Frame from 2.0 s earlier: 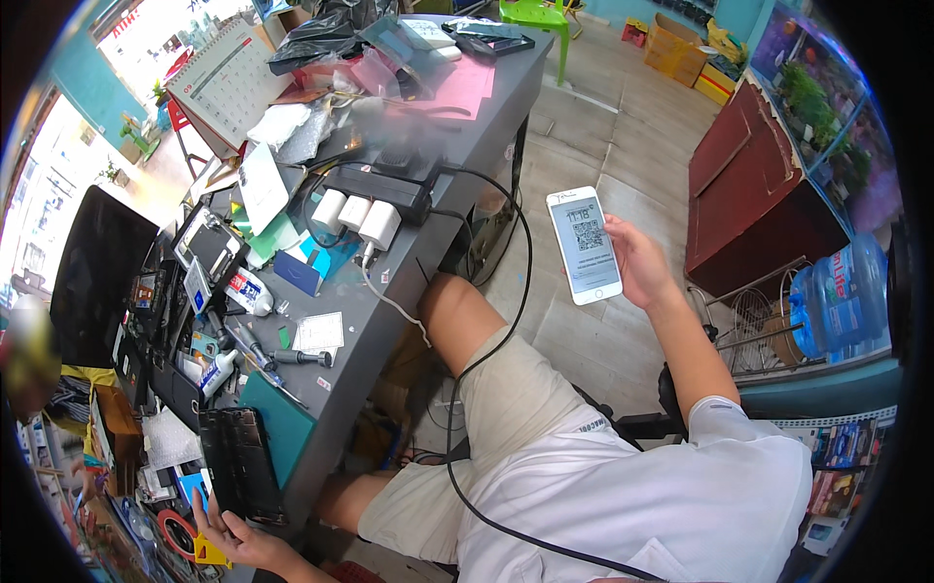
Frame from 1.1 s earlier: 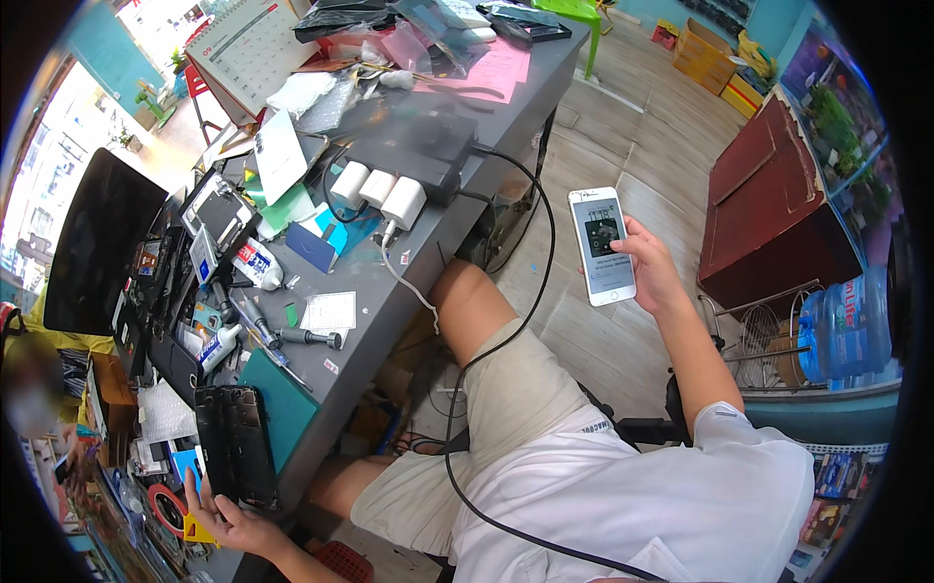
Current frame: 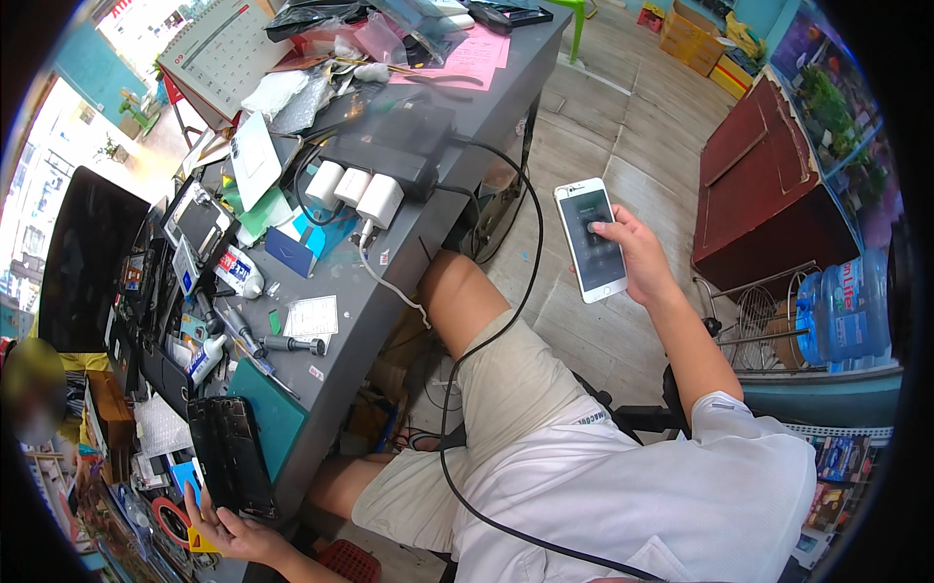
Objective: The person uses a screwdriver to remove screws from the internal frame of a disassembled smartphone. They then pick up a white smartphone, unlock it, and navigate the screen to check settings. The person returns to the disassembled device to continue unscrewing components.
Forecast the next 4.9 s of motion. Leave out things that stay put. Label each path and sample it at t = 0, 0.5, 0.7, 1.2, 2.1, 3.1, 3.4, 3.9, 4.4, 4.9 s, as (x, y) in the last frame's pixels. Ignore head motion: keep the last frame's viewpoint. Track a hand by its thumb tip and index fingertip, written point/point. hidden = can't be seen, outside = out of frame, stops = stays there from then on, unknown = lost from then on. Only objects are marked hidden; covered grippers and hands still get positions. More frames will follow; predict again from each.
right hand: (594, 226)/(591, 217) (596, 225)/(593, 217) (596, 226)/(595, 217) (610, 213)/(596, 215) (611, 216)/(588, 207) (606, 228)/(588, 208) (605, 228)/(588, 206) (593, 230)/(594, 212) (606, 219)/(594, 209) (608, 218)/(595, 210)

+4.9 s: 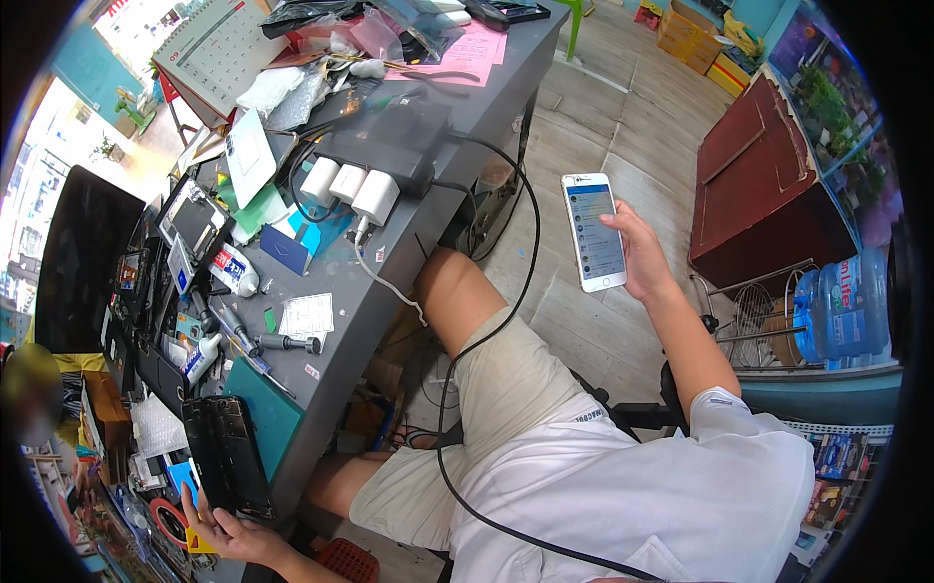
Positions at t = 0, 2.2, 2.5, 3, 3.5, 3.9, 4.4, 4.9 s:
white smartphone: (594, 232) (595, 238) (594, 237) (594, 236) (617, 223) (565, 122) (410, 64) (425, 52)
opened black smartphone: (228, 455) (226, 455) (226, 455) (226, 454) (234, 454) (246, 449) (236, 466) (236, 469)
left hand: (209, 510)/(183, 490) (207, 510)/(182, 490) (207, 509)/(182, 490) (207, 508)/(183, 489) (216, 504)/(185, 484) (229, 495)/(193, 477) (218, 483)/(191, 468) (218, 485)/(194, 467)
right hand: (605, 215)/(592, 207) (603, 212)/(592, 212) (598, 216)/(591, 211) (615, 212)/(592, 206) (601, 212)/(615, 189) (554, 117)/(570, 87) (416, 60)/(426, 28) (459, 39)/(434, 23)

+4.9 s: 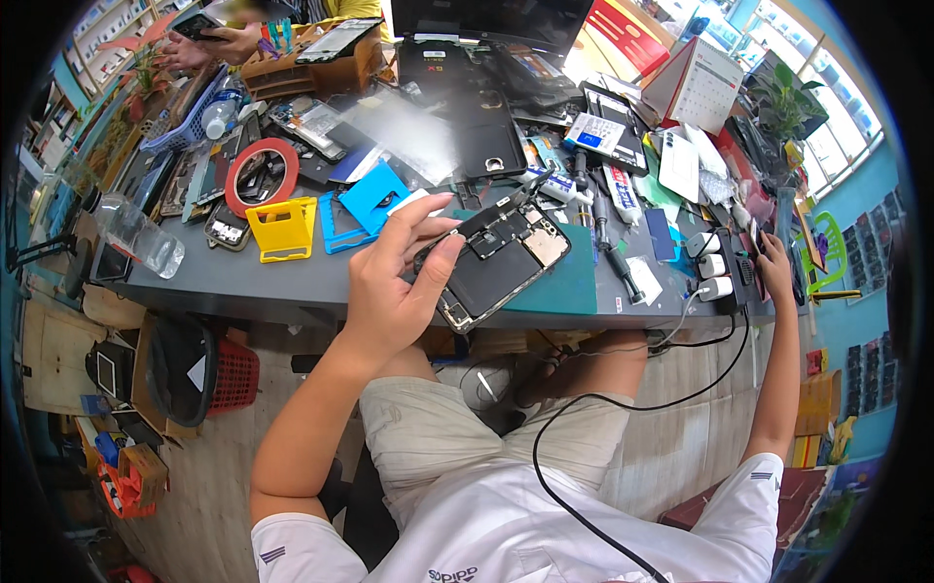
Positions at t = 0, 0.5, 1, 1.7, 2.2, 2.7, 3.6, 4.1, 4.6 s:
grey precision screwdriver: (584, 189) (584, 189) (584, 189) (584, 189) (606, 200) (588, 260) (529, 291) stops
left hand: (452, 243)/(444, 202) (449, 238)/(442, 199) (439, 234)/(433, 194) (441, 237)/(434, 186) (444, 235)/(435, 181) (445, 233)/(432, 177) (452, 249)/(480, 218) stops
right hand: (763, 258)/(763, 232) (770, 268)/(767, 240) (772, 250)/(775, 234) (611, 254)/(604, 226) (627, 225)/(631, 206) (601, 242)/(605, 210) (510, 303)/(527, 263) stops

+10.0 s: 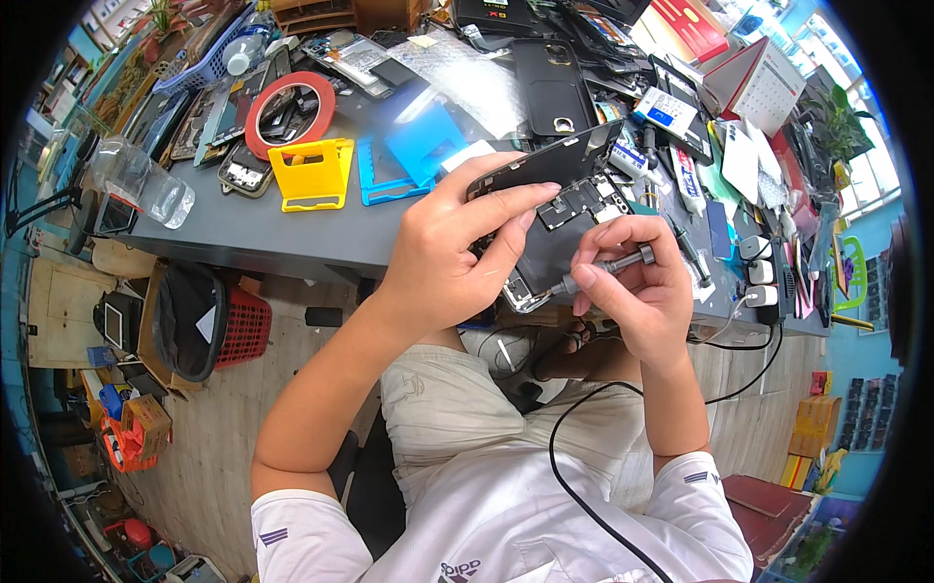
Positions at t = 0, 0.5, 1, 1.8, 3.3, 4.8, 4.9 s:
grey precision screwdriver: (597, 271) (595, 272) (600, 267) (608, 240) stops
left hand: (522, 219)/(550, 190) (522, 218)/(550, 190) (521, 220)/(550, 194) (534, 264)/(544, 233) (530, 256)/(539, 234) (532, 254)/(532, 231) (531, 254)/(531, 232)
right hand: (578, 273)/(599, 237) (575, 273)/(597, 237) (583, 264)/(606, 228) (609, 231)/(632, 209) stops

